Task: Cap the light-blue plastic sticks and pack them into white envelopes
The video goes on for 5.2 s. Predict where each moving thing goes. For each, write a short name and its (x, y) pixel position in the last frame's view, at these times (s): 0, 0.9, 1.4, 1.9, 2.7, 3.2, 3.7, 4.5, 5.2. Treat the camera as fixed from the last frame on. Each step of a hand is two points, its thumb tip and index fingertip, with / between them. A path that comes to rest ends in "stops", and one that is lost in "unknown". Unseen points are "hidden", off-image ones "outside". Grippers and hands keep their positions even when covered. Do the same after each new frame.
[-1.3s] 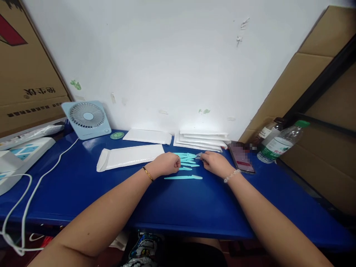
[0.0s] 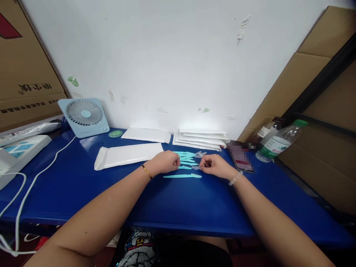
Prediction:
light-blue plastic stick: hidden hidden (187, 164) (191, 154) (194, 158) (190, 178) stops
left hand: (176, 168)/(177, 169) (182, 163)/(182, 162) (183, 159)/(179, 162) (187, 153)/(186, 157) (191, 159)/(189, 162) (179, 160)/(179, 158) (183, 156)/(181, 157) (187, 165)/(184, 164) (179, 158)/(177, 160)
right hand: (200, 169)/(201, 169) (217, 164)/(213, 162) (209, 164)/(206, 162) (214, 149)/(214, 146) (206, 151)/(208, 156) (215, 157)/(212, 157) (213, 146)/(213, 144) (207, 151)/(206, 152) (203, 157)/(201, 157)

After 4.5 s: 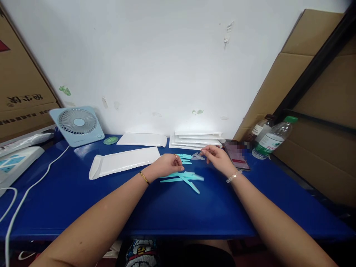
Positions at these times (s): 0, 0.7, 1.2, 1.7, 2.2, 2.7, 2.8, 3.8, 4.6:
left hand: (183, 168)/(181, 168) (175, 162)/(174, 164) (178, 162)/(176, 163) (175, 162)/(174, 161) (173, 159)/(173, 161) (177, 161)/(175, 163) (179, 166)/(177, 168) (174, 159)/(172, 160) (172, 160)/(171, 162)
right hand: (202, 152)/(202, 154) (199, 158)/(197, 159) (196, 161)/(194, 161) (201, 160)/(200, 160) (200, 157)/(199, 158) (194, 161)/(192, 162) (194, 163)/(191, 166) (198, 159)/(197, 162) (200, 160)/(200, 160)

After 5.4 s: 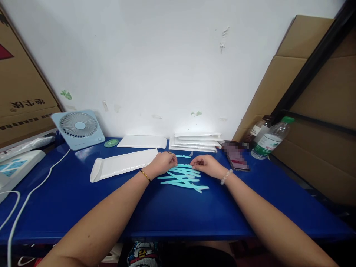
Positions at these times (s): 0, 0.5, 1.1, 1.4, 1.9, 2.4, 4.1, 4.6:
white padded envelope: (124, 164) (124, 164) (124, 164) (124, 164) (124, 164) (124, 164) (166, 152) (179, 164)
bunch of light-blue plastic sticks: (183, 176) (183, 176) (183, 176) (183, 176) (188, 177) (197, 158) (211, 161) (235, 161)
left hand: (176, 164)/(175, 166) (173, 158)/(174, 159) (174, 158)/(173, 160) (176, 159)/(175, 161) (182, 185)/(182, 174) (196, 168)/(193, 166) (149, 146)/(130, 140) (183, 176)/(185, 152)
right hand: (193, 167)/(192, 166) (199, 158)/(195, 159) (198, 162)/(198, 161) (194, 163)/(193, 162) (192, 187)/(186, 174) (194, 157)/(189, 142) (196, 158)/(205, 163) (220, 149)/(221, 151)

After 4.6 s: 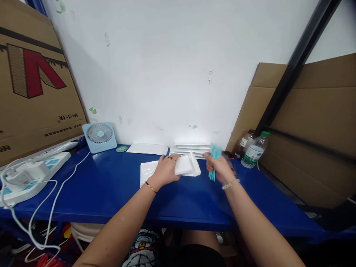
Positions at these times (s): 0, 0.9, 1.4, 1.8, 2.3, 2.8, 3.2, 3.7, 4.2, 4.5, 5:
white padded envelope: (177, 166) (175, 162) (175, 158) (178, 141) (189, 145) (193, 143) stops
white padded envelope: (147, 149) (147, 149) (147, 149) (147, 149) (147, 149) (145, 148) (157, 150) (160, 144) (139, 130) (145, 153) (145, 161)
bunch of light-blue plastic sticks: hidden hidden hidden hidden hidden hidden hidden (182, 164) (171, 167) (171, 174) (179, 178)
left hand: (179, 175)/(182, 157) (183, 160)/(178, 144) (178, 156)/(176, 147) (161, 142)/(158, 137) (147, 149)/(147, 150) (144, 147)/(146, 149) (154, 142)/(153, 141) (157, 134)/(152, 132) (144, 120)/(136, 115) (163, 152)/(158, 139) (179, 168)/(178, 167)
right hand: (206, 154)/(208, 156) (183, 139)/(180, 128) (182, 138)/(183, 120) (190, 126)/(192, 132) (188, 139)/(190, 135) (164, 153)/(161, 152) (176, 177)/(178, 154) (177, 173)/(176, 159) (178, 175)/(174, 166) (180, 181)/(174, 171) (189, 174)/(188, 172)

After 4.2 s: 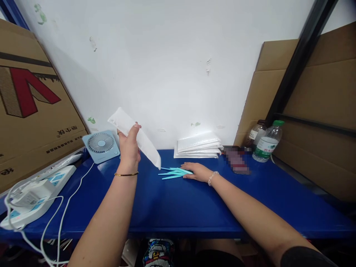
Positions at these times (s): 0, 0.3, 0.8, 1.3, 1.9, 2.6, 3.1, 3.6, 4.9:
white padded envelope: (135, 138) (147, 160) (147, 167) stops
bunch of light-blue plastic sticks: (176, 173) (176, 182) (184, 184) stops
left hand: (139, 126)/(131, 122) (166, 156)/(159, 142) (184, 172)/(184, 170) (178, 160)/(177, 164) (190, 166)/(191, 165) (188, 172)/(186, 174) (189, 170)/(187, 171) (184, 165)/(182, 166) (177, 173)/(176, 174)
right hand: (184, 179)/(179, 170) (187, 187)/(179, 176) (197, 177)/(195, 174) (197, 165)/(198, 166) (202, 164)/(202, 164) (204, 173)/(203, 174) (199, 166)/(201, 167) (203, 162)/(204, 165) (193, 170)/(191, 166)

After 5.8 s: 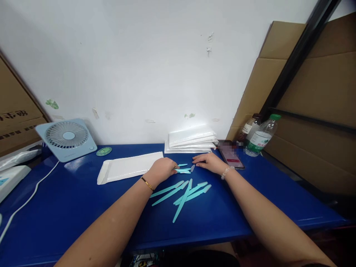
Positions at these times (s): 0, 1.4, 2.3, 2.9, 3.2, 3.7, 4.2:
left hand: (177, 172)/(179, 170) (173, 174)/(170, 170) (175, 175)/(173, 169) (176, 172)/(174, 174) (177, 174)/(175, 172) (178, 171)/(177, 175) (187, 192)/(183, 187)
right hand: (196, 166)/(191, 163) (194, 167)/(194, 168) (192, 172)/(192, 171) (191, 171)/(193, 171) (199, 183)/(199, 180) (191, 173)/(193, 173) (210, 202)/(208, 196)

